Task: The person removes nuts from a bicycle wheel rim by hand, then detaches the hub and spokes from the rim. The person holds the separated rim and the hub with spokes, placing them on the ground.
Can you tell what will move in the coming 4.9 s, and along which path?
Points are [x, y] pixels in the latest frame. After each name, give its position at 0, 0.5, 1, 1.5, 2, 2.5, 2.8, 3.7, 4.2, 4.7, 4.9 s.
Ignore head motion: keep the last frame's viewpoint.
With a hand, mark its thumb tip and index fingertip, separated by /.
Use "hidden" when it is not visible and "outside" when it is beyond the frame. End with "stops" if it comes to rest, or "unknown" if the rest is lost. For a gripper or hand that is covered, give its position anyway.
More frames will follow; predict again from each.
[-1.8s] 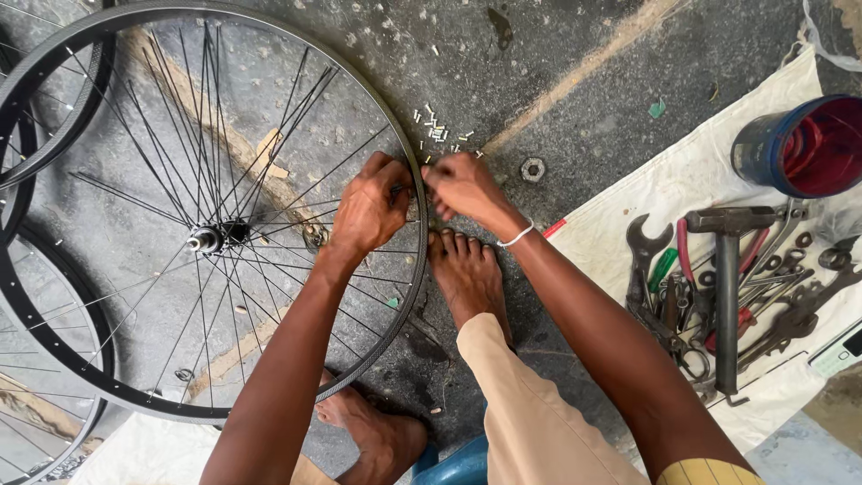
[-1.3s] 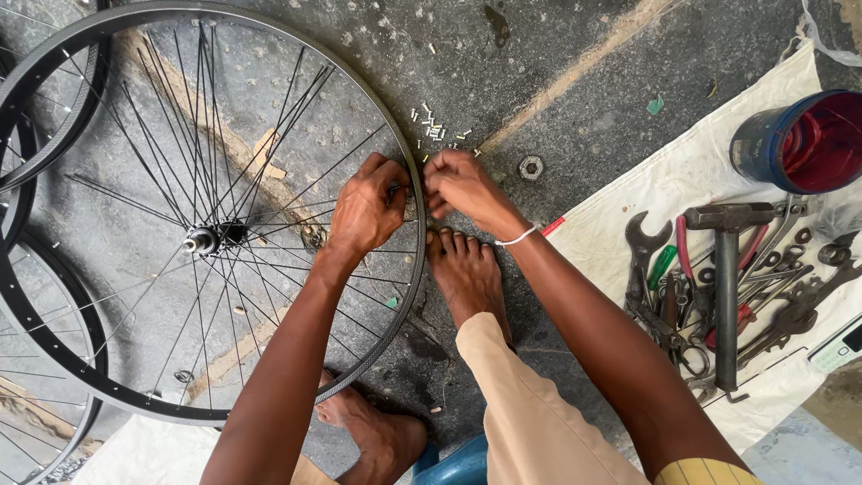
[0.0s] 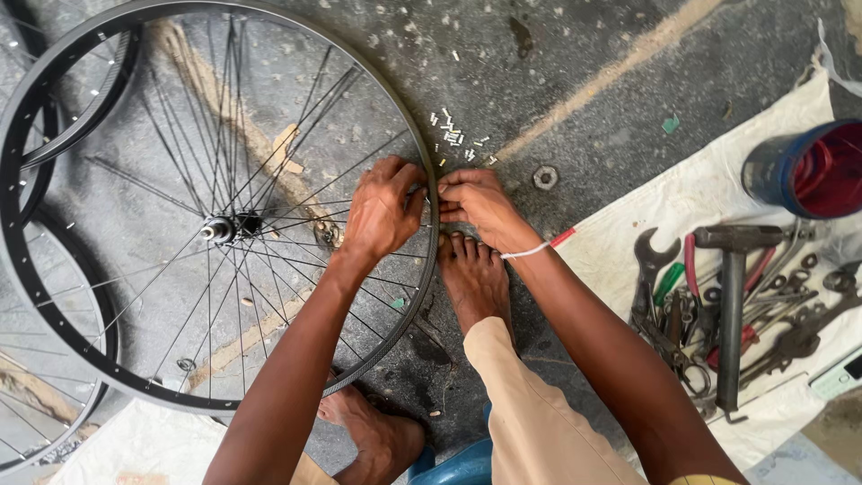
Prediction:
black spoked bicycle wheel: [222, 216] [209, 205] [221, 199] [221, 223] [223, 234] [230, 254] [235, 260] [239, 237] stops
left hand: [417, 190]/[419, 178] [300, 168]/[281, 143] [231, 179]/[207, 161] [202, 217]/[192, 218] [354, 189]/[346, 171] [405, 191]/[401, 183] [402, 183]/[396, 175] [409, 168]/[408, 164] stops
right hand: [438, 185]/[434, 189] [431, 194]/[436, 188] [430, 199]/[444, 193] [425, 145]/[423, 147] [418, 195]/[429, 190] [469, 258]/[469, 239] [470, 217]/[473, 198] [512, 173]/[513, 167] [440, 180]/[435, 161] stops

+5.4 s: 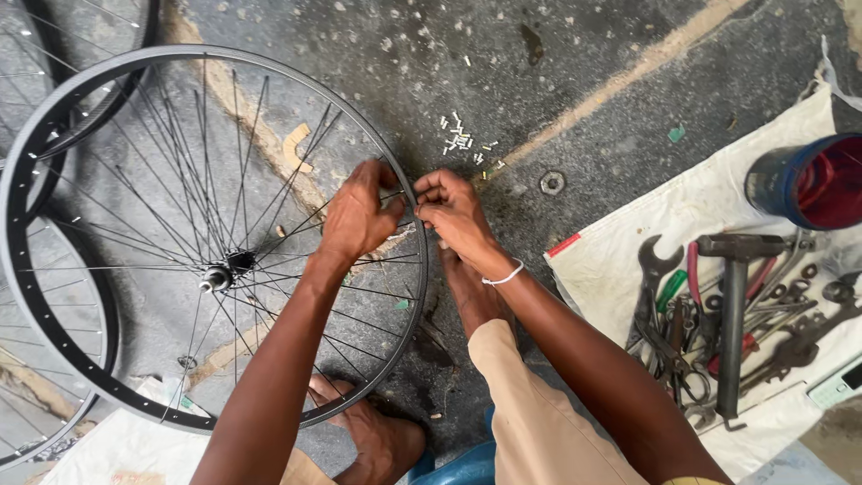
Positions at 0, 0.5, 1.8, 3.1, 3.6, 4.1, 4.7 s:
left hand: [395, 200]/[391, 186] [395, 201]/[398, 198] [398, 218]/[401, 224] [398, 212]/[401, 219] [399, 208]/[401, 216] [402, 209]/[403, 214] [404, 209]/[405, 210]
right hand: [420, 209]/[419, 190] [421, 199]/[415, 192] [427, 209]/[424, 210] [425, 196]/[425, 206] [419, 196]/[418, 204] stops

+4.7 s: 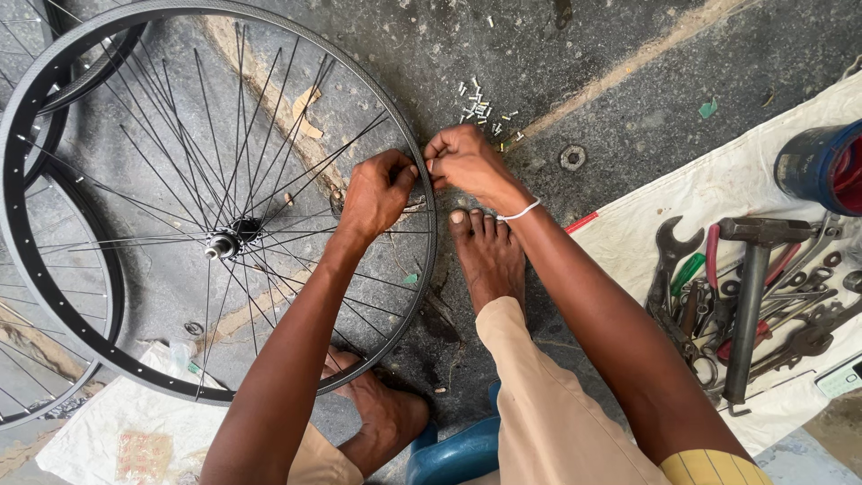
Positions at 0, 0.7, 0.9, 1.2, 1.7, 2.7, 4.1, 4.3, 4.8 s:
black spoked bicycle wheel: [221, 222] [223, 224] [224, 227] [229, 226] [230, 227] [224, 236] [251, 202] [251, 206] [253, 211]
left hand: [408, 171]/[409, 173] [409, 178]/[411, 176] [401, 170]/[413, 169] [404, 160]/[402, 159] [411, 169]/[411, 166] [394, 150]/[394, 145] [421, 188]/[425, 191] stops
right hand: [432, 165]/[427, 162] [437, 168]/[430, 166] [441, 158]/[434, 156] [425, 146]/[433, 168] [426, 148]/[435, 158] [458, 155]/[456, 146] [449, 167]/[449, 180] [451, 178]/[446, 174] [454, 189]/[452, 193]

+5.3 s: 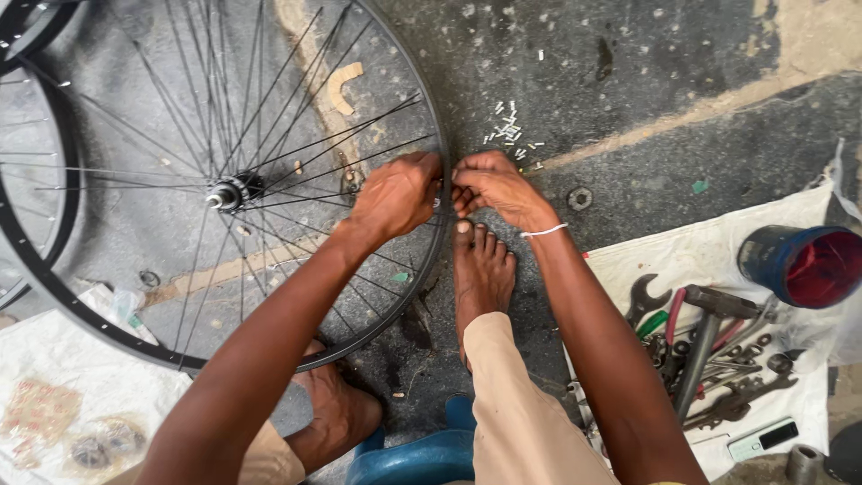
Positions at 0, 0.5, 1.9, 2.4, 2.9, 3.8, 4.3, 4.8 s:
black spoked bicycle wheel: [222, 179] [230, 175] [219, 182] [215, 182] [205, 193] [184, 205] [160, 213] [151, 205]
left hand: [422, 179]/[422, 181] [428, 178]/[429, 178] [426, 181]/[421, 183] [425, 170]/[420, 173] [397, 128]/[395, 129] [399, 205]/[400, 197] [385, 194]/[382, 191] [385, 187]/[386, 183]
right hand: [453, 175]/[450, 184] [462, 170]/[460, 181] [454, 175]/[452, 175] [465, 178]/[459, 170] [492, 193]/[491, 181] [466, 191]/[467, 180] [381, 73]/[363, 54] [422, 153]/[426, 155]

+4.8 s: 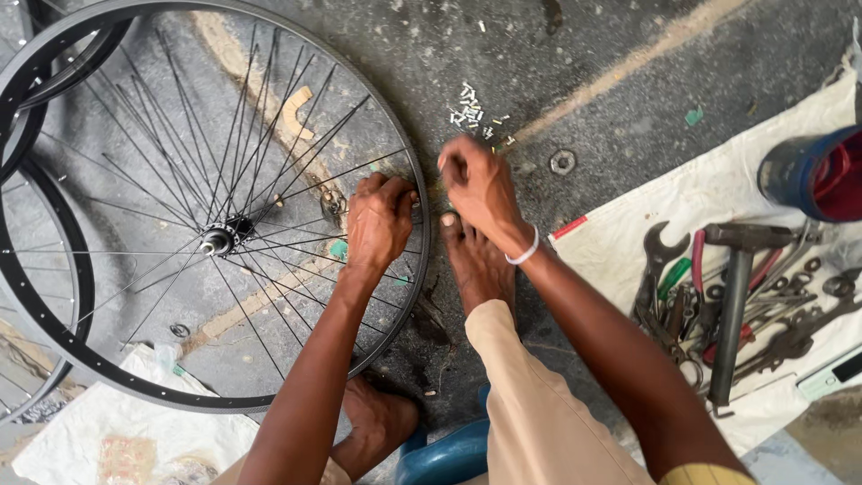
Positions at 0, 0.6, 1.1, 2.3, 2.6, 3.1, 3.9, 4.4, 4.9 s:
left hand: [411, 192]/[412, 189] [408, 190]/[411, 187] [406, 190]/[409, 186] [410, 190]/[417, 181] [408, 185]/[409, 181] [410, 205]/[412, 191] [420, 184]/[426, 183] stops
right hand: [443, 158]/[447, 159] [436, 179]/[433, 179] [429, 177]/[427, 190] [446, 151]/[444, 140] [439, 205]/[437, 213] [438, 204]/[434, 212] [440, 182]/[438, 188] [444, 172]/[441, 176] [441, 166]/[440, 171]

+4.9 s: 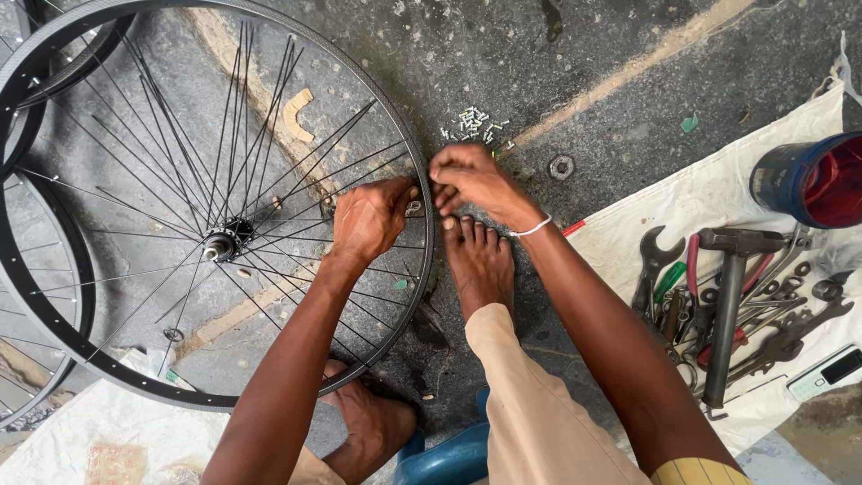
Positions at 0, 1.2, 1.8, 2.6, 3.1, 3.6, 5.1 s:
left hand: [411, 189]/[415, 185] [406, 183]/[408, 184] [406, 182]/[407, 181] [400, 220]/[401, 211] [407, 225]/[410, 211] [399, 236]/[408, 205] [400, 217]/[406, 216]
right hand: [431, 174]/[430, 179] [438, 211]/[434, 203] [434, 206]/[430, 210] [449, 202]/[449, 194] [464, 194]/[467, 185] [448, 199]/[449, 189] [431, 207]/[425, 206]

